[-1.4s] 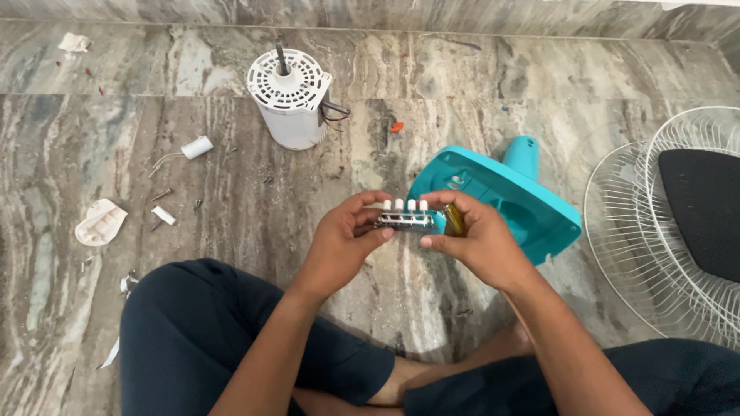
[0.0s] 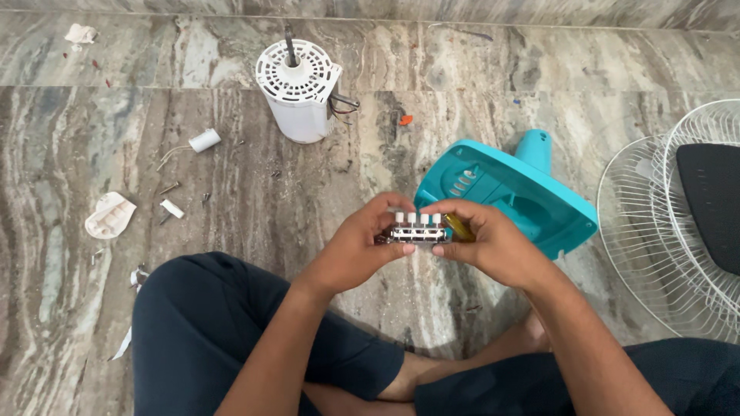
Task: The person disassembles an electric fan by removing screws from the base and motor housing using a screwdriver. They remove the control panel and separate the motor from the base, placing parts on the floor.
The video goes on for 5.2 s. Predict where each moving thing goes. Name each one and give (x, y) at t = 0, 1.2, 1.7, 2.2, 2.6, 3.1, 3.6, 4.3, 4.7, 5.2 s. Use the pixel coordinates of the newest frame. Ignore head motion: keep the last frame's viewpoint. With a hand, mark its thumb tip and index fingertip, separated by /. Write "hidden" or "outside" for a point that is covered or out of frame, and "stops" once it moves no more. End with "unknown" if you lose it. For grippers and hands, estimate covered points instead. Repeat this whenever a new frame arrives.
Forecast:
black switch block with four white buttons: (417, 231) (416, 221) (400, 205) (231, 184) (152, 237) (142, 250) (152, 245) stops
yellow-handled screwdriver: (459, 228) (460, 220) (449, 210) (274, 177) (189, 209) (177, 222) (209, 205) (557, 175) (602, 200) (589, 197)
teal fan base with column: (511, 196) (511, 196) (511, 196) (511, 196) (511, 196) (511, 196) (511, 196) (511, 196) (494, 207) (477, 206)
left hand: (413, 251)/(414, 215) (410, 238)/(403, 207) (385, 222)/(381, 187) (218, 199)/(199, 177) (120, 249)/(114, 246) (111, 266)/(106, 259) (88, 245)/(91, 241) (465, 183)/(458, 167) (477, 174)/(470, 163) (441, 183)/(422, 165)
right hand: (434, 253)/(422, 216) (434, 240)/(431, 209) (424, 223)/(421, 190) (246, 189)/(244, 173) (177, 230)/(170, 216) (171, 245)/(163, 233) (198, 224)/(193, 211) (525, 180)/(523, 155) (565, 224)/(575, 191) (561, 206)/(567, 184)

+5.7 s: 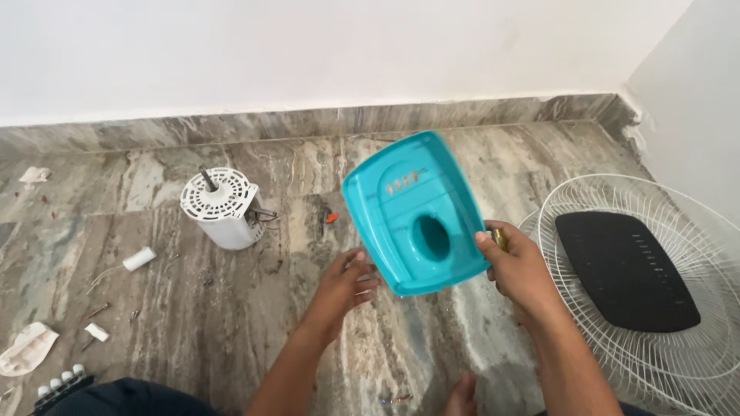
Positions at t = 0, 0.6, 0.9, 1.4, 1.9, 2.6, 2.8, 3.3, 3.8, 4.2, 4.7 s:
yellow-handled screwdriver: (499, 240) (477, 241) (460, 240) (438, 268) (491, 230) (501, 224) (504, 225) (493, 214) (382, 253) (264, 228) (206, 184)
teal fan base with column: (416, 215) (416, 227) (415, 219) (420, 231) (415, 237) (423, 193) (424, 185) (428, 173) stops
left hand: (362, 257)/(361, 252) (348, 164)/(345, 182) (363, 220)/(345, 212) (394, 259)/(368, 231) (468, 210)/(448, 158) (463, 138)/(457, 103) (463, 129)/(457, 93) (383, 208)/(381, 169) (207, 271)/(181, 238) (188, 255)/(163, 240) (178, 253)/(166, 243)
right hand: (479, 238)/(478, 230) (449, 254)/(455, 233) (435, 258)/(443, 223) (432, 280)/(424, 255) (473, 233)/(480, 204) (483, 218)/(496, 194) (486, 217)/(498, 196) (475, 209)/(479, 189) (362, 256)/(357, 230) (243, 236)/(245, 214) (185, 193)/(197, 191)

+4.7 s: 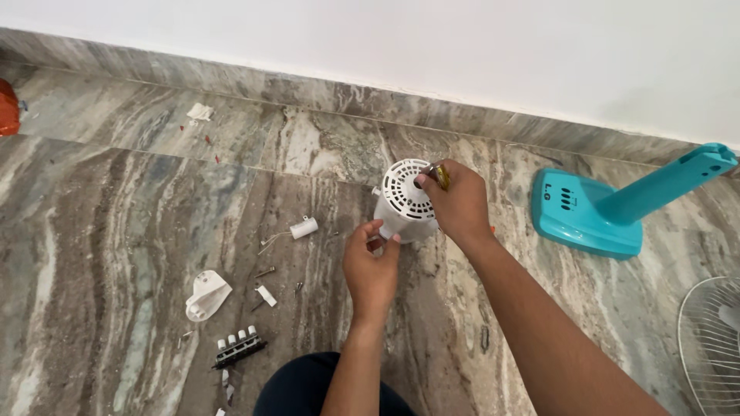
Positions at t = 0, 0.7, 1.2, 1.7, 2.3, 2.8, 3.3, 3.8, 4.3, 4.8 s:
yellow-handled screwdriver: (442, 177) (557, 300) (669, 348) (611, 319) (594, 328) (594, 335) (596, 324) (597, 319) (595, 321) (600, 331)
white fan motor housing: (409, 200) (510, 307) (523, 305) (511, 299) (519, 309) (521, 313) (528, 314) stops
left hand: (396, 237)/(380, 223) (529, 299)/(520, 264) (543, 365)/(530, 287) (544, 359)/(519, 288) (545, 367)/(530, 286) (544, 370)/(534, 300) (550, 371)/(543, 300) (552, 368)/(538, 297) stops
right hand: (420, 180)/(427, 181) (529, 303)/(533, 294) (691, 306)/(650, 309) (601, 329)/(598, 313) (591, 330)/(589, 318) (589, 333)/(587, 323) (578, 331)/(607, 299) (607, 325)/(609, 294) (590, 323)/(605, 299) (585, 335)/(607, 321)

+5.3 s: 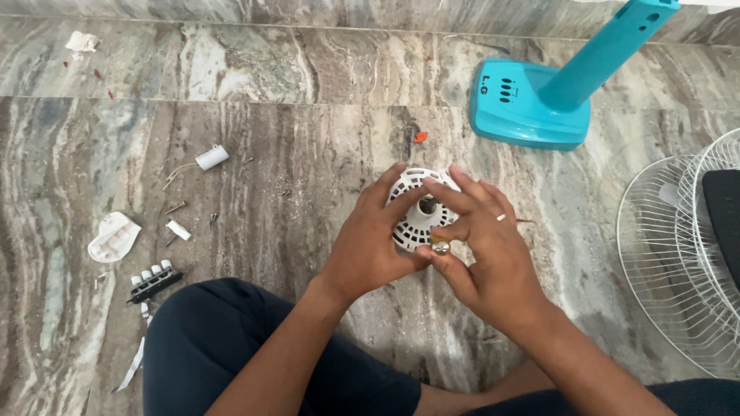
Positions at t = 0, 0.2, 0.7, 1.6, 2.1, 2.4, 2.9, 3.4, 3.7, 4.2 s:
yellow-handled screwdriver: (439, 243) (444, 240) (440, 245) (439, 364) (434, 363) (467, 301) (452, 285) (484, 243) (479, 223) (475, 220)
left hand: (435, 257)/(425, 187) (434, 256)/(423, 189) (434, 256)/(420, 186) (462, 247)/(489, 238) (458, 254)/(463, 265) (413, 217)/(412, 238) (422, 227)/(434, 212) (414, 225)/(424, 199) (413, 231)/(412, 182) (421, 239)/(419, 187)
right hand: (423, 253)/(442, 234) (424, 252)/(445, 232) (422, 255)/(443, 236) (418, 356)/(441, 344) (424, 360)/(437, 346) (448, 290)/(458, 286) (442, 286)/(454, 277) (485, 239)/(486, 230) (485, 223)/(493, 208) (477, 220)/(489, 205)

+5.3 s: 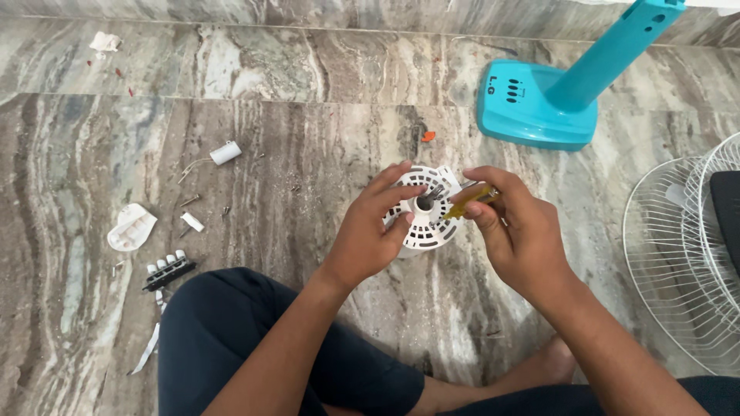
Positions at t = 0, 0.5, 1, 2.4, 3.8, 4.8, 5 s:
yellow-handled screwdriver: (467, 203) (464, 214) (461, 223) (465, 211) (465, 205) (472, 204) (467, 210)
right hand: (468, 204)/(471, 171) (450, 219)/(462, 198) (442, 230)/(459, 208) (444, 218)/(454, 195) (452, 215)/(459, 152) (454, 213)/(471, 181) (451, 215)/(461, 189)

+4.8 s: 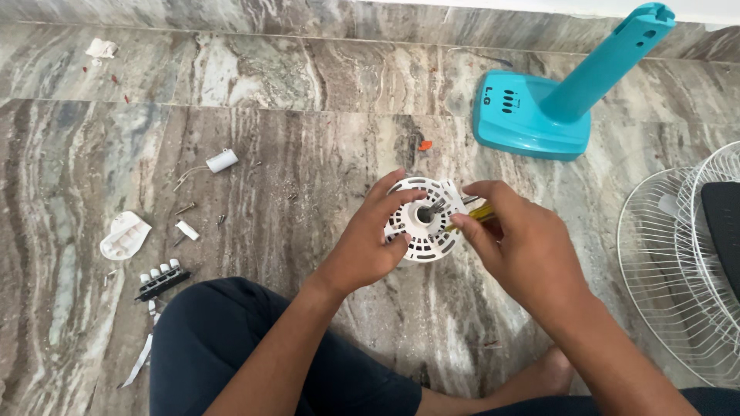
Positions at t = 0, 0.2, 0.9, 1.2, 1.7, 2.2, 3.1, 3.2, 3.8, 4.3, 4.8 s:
yellow-handled screwdriver: (473, 216) (468, 222) (467, 221) (462, 226) (459, 233) (455, 233) (469, 232) (468, 230) (461, 234) (472, 230) (471, 231)
right hand: (455, 225)/(472, 194) (452, 228)/(462, 201) (452, 231)/(464, 191) (454, 231)/(454, 197) (452, 240)/(445, 215) (451, 237)/(443, 214) (458, 232)/(459, 203) (456, 232)/(458, 198) (464, 235)/(461, 214) (470, 239)/(462, 199) (461, 236)/(458, 203)

